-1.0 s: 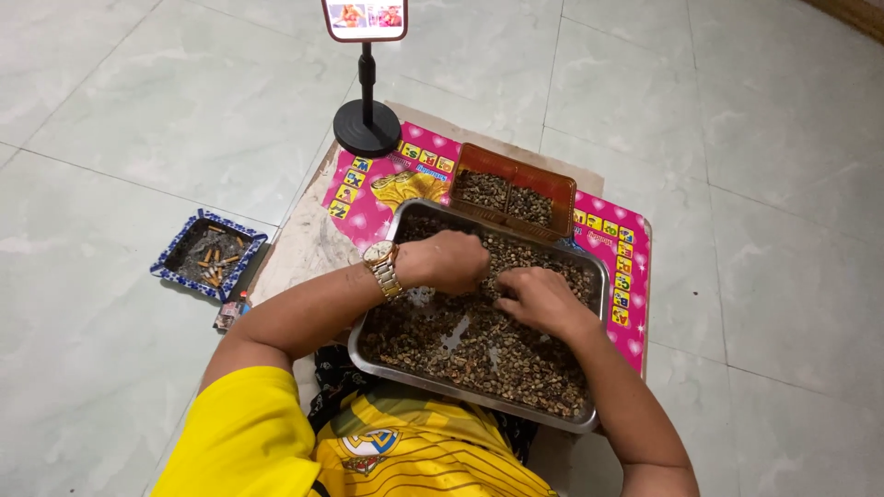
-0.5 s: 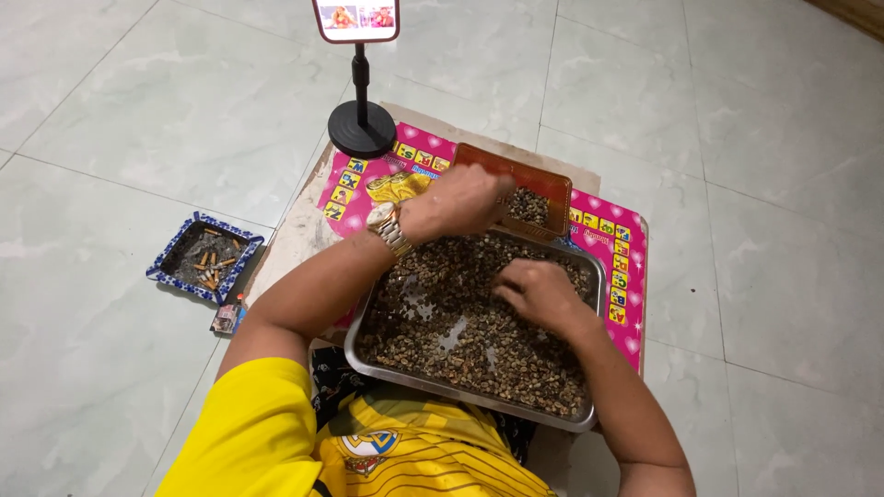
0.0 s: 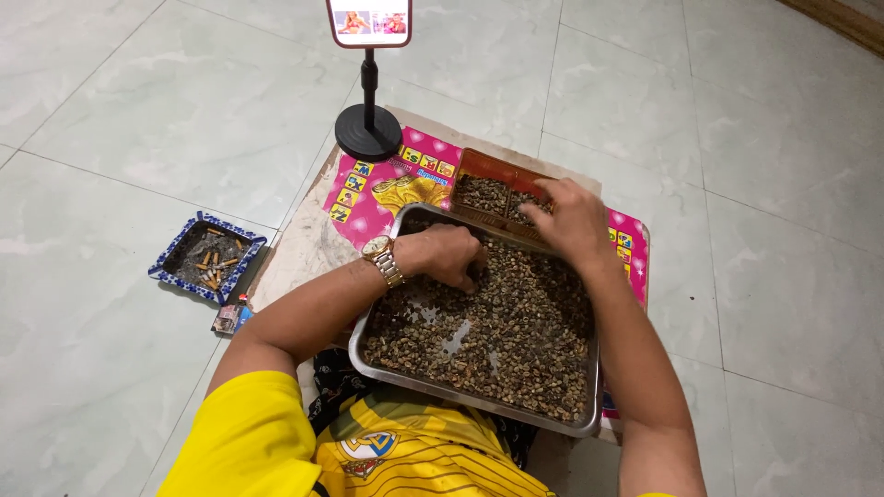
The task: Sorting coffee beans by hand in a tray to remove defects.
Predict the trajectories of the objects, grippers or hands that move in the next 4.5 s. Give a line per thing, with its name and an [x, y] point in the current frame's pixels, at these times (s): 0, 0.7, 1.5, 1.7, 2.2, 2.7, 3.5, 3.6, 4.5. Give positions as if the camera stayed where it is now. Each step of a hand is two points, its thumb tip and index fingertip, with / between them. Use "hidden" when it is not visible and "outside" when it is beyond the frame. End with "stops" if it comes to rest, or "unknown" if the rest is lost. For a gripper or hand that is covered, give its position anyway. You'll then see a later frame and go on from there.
left hand: [472, 291]/[471, 274] [478, 250]/[478, 256] [481, 258]/[491, 252] [477, 271]/[480, 256] [477, 278]/[474, 271] [478, 246]/[480, 247] [476, 271]/[474, 268] [482, 261]/[481, 264] [474, 286]/[474, 281]
right hand: [529, 201]/[536, 183] [501, 284]/[503, 282] [513, 261]/[515, 256] [516, 262]/[512, 253] [505, 283]/[507, 262] [506, 280]/[507, 273] [503, 290]/[501, 282] [504, 287]/[504, 284] [506, 283]/[509, 278]

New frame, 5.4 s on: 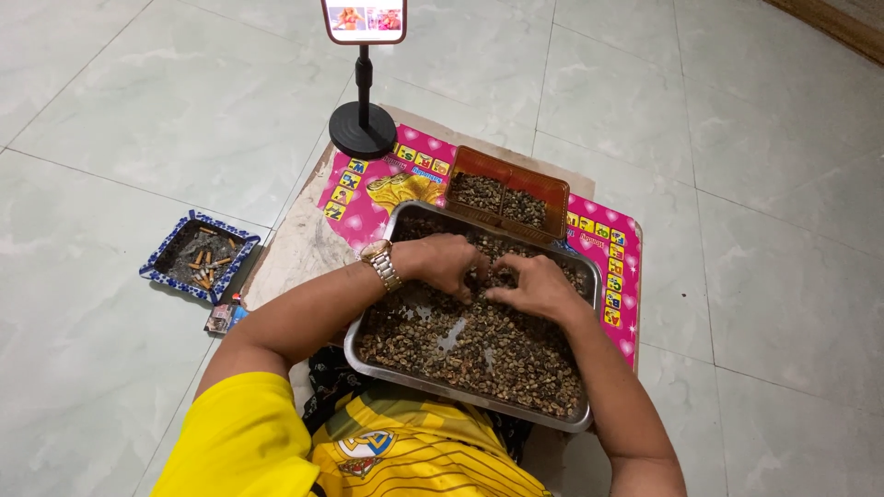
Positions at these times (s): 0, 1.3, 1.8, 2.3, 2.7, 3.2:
coffee bean: hidden hidden [501, 262] [526, 248] hidden hidden
left hand: [472, 296]/[477, 280] [468, 293]/[467, 288] [480, 294]/[480, 280] [483, 283]/[484, 282] [478, 271]/[481, 269] [467, 288]/[470, 280]
right hand: [494, 296]/[498, 276] [490, 296]/[492, 294] [504, 263]/[512, 277] [536, 244]/[528, 254] [489, 308]/[496, 283] [490, 303]/[498, 293]

